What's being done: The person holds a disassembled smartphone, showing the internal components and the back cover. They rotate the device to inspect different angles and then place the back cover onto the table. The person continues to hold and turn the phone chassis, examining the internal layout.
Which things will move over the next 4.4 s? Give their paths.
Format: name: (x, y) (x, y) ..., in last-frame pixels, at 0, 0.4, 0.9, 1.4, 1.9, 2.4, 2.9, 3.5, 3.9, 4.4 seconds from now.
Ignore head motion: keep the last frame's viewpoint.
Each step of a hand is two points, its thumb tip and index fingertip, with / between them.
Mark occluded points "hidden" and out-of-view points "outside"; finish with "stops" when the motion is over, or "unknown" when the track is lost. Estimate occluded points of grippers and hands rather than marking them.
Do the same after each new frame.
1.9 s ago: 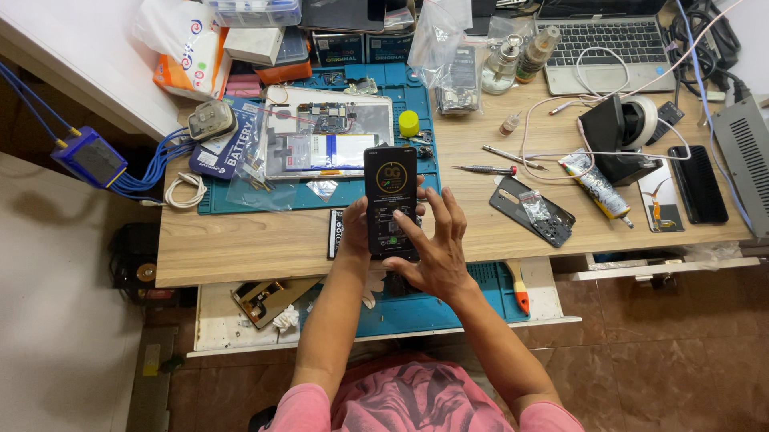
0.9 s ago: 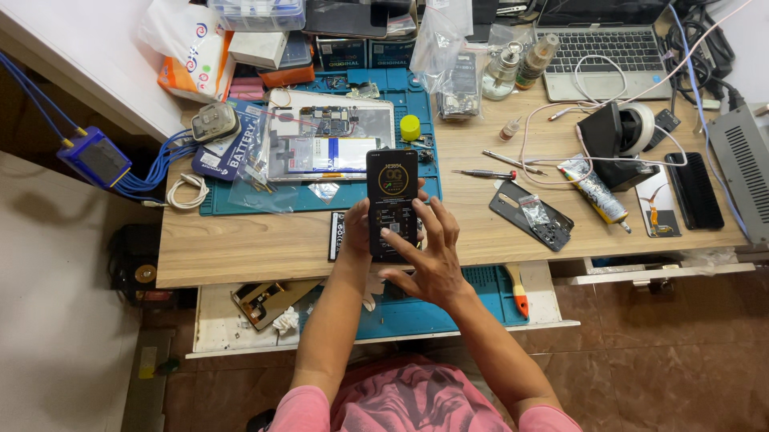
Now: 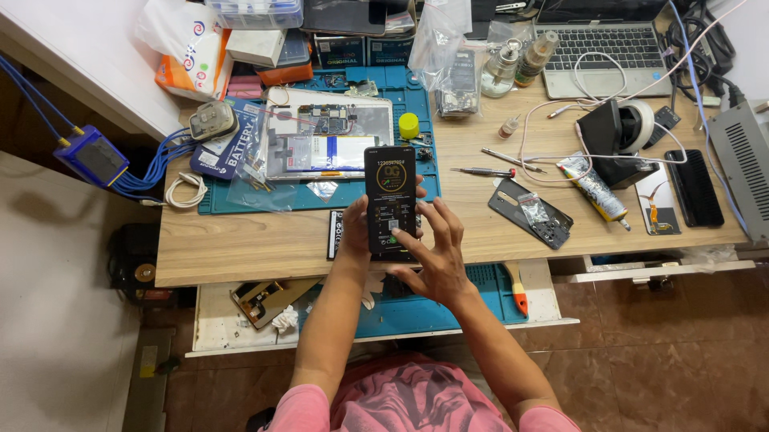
right hand: (388, 271)/(394, 231) (396, 254)/(409, 232) (373, 272)/(380, 229) (380, 266)/(398, 221) (403, 244)/(410, 234) (387, 264)/(407, 220) (388, 265)/(400, 233) (387, 256)/(408, 211) (383, 271)/(390, 231) (392, 255)/(415, 214)

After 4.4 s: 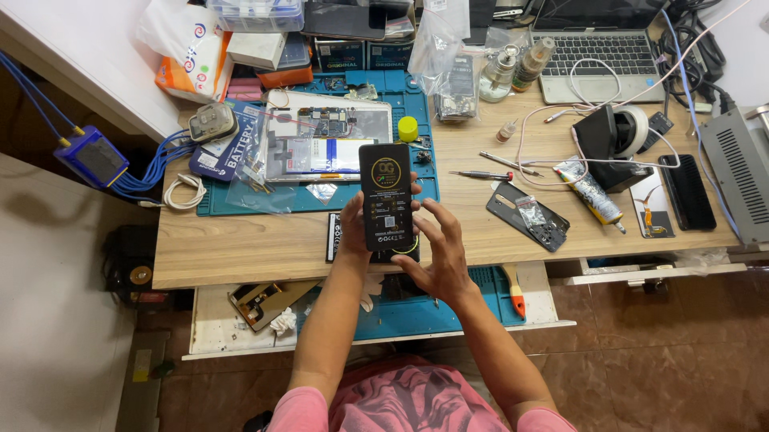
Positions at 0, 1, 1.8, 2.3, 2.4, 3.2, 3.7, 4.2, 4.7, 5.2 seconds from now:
black smartphone with printed screen film: (387, 197) (403, 197) (409, 195) (401, 195) (396, 196) (393, 201) (389, 200) (390, 199) (391, 201) (404, 195)
left hand: (358, 193)/(413, 174) (389, 200)/(421, 173) (397, 203)/(422, 178) (374, 187)/(417, 171) (368, 186)/(416, 169) (358, 187)/(418, 178) (355, 182)/(413, 174) (356, 183)/(417, 173) (359, 184)/(416, 174) (384, 191)/(415, 172)
right hand: (392, 257)/(415, 216) (393, 250)/(431, 196) (402, 245)/(439, 195) (391, 246)/(436, 194) (390, 245)/(432, 198) (392, 255)/(432, 199) (399, 251)/(418, 229) (400, 245)/(398, 240) (394, 255)/(428, 217) (404, 245)/(448, 200)

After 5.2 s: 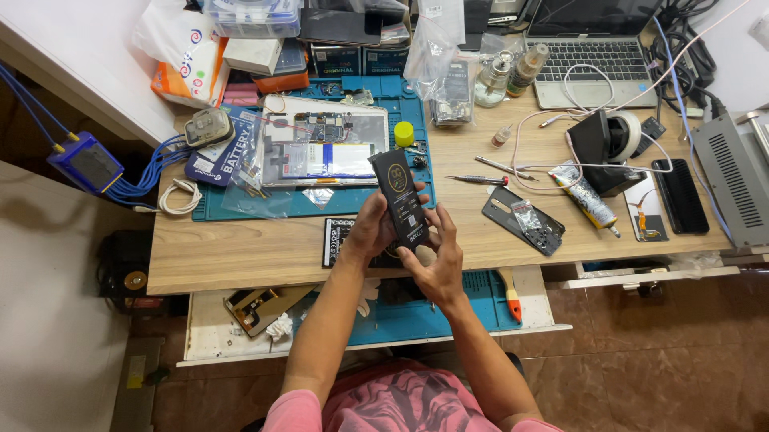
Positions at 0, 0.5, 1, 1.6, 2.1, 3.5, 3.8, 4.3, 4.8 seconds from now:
black smartphone with printed screen film: (400, 200) (406, 199) (407, 196) (405, 197) (399, 199) (362, 186) (382, 190) (370, 197) (369, 199)
left hand: (380, 196)/(412, 177) (399, 203)/(414, 179) (409, 199)/(407, 183) (396, 204)/(416, 188) (384, 212)/(415, 182) (334, 196)/(375, 171) (353, 198)/(402, 173) (348, 205)/(398, 178) (346, 206)/(397, 178)
right hand: (401, 250)/(444, 205) (409, 247)/(446, 204) (421, 238)/(445, 203) (404, 247)/(450, 201) (398, 253)/(446, 205) (358, 238)/(400, 196) (381, 243)/(432, 199) (360, 254)/(409, 211) (362, 255)/(407, 213)

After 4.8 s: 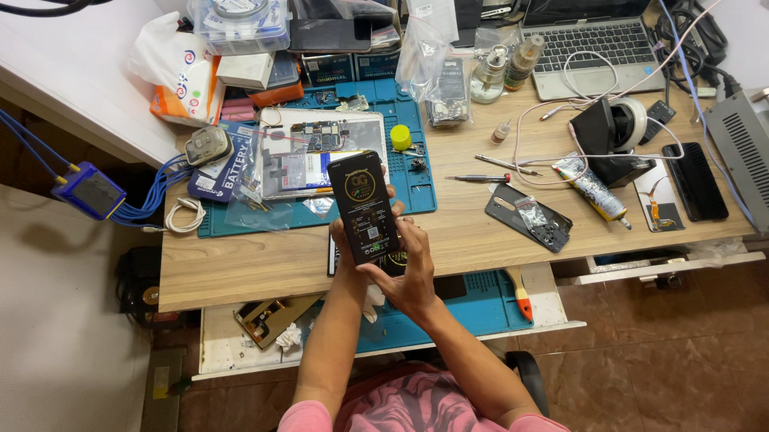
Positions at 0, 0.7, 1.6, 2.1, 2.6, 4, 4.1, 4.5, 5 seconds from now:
left hand: (341, 217)/(392, 185) (338, 220)/(392, 186) (333, 219)/(390, 182) (330, 219)/(388, 181) (329, 219)/(387, 181) (323, 221)/(384, 178) (322, 221)/(384, 177) (319, 220)/(383, 175) (320, 227)/(375, 175)
right hand: (360, 264)/(402, 221) (360, 265)/(400, 220) (359, 264)/(399, 221) (360, 265)/(398, 222) (360, 264)/(399, 222) (360, 264)/(400, 220) (360, 263)/(400, 221) (359, 264)/(400, 222) (352, 268)/(389, 232)

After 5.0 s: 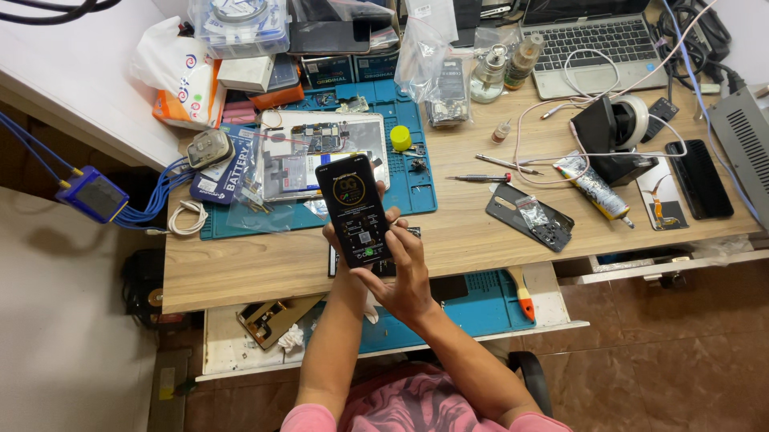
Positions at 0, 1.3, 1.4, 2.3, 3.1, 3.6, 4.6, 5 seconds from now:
black smartphone with printed screen film: (354, 212) (355, 215) (355, 215) (351, 215) (424, 196) (431, 203) (396, 219) (383, 220)
left hand: (321, 228)/(375, 175) (326, 236)/(372, 167) (326, 233)/(373, 167) (324, 238)/(366, 167) (408, 203)/(396, 190) (405, 206)/(402, 192) (368, 213)/(408, 196) (354, 208)/(396, 191)
right hand: (353, 268)/(389, 232) (354, 269)/(389, 230) (354, 269)/(390, 229) (351, 270)/(385, 230) (452, 240)/(434, 215) (478, 230)/(427, 218) (382, 269)/(406, 230) (397, 256)/(412, 224)

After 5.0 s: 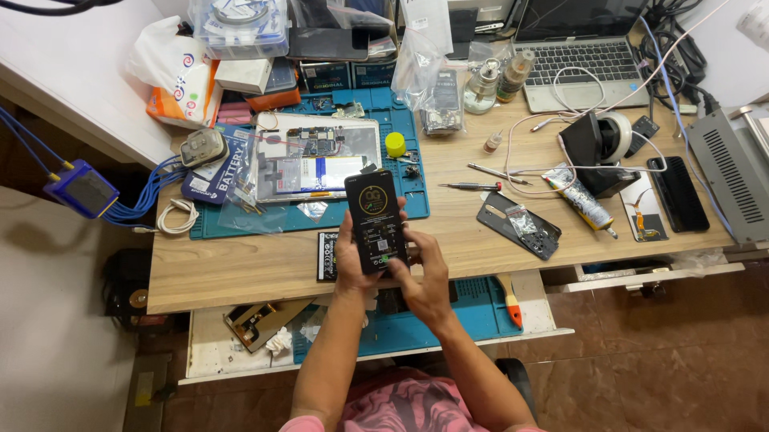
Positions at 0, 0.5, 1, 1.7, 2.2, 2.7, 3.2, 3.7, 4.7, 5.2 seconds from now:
right hand: (390, 259)/(406, 227) (408, 227)/(405, 215) (403, 225)/(404, 213) (404, 228)/(404, 215) (407, 230)/(408, 217) (408, 230)/(409, 217) (409, 230)/(409, 217) (411, 228)/(411, 213) (392, 267)/(405, 230) (387, 273)/(404, 225)

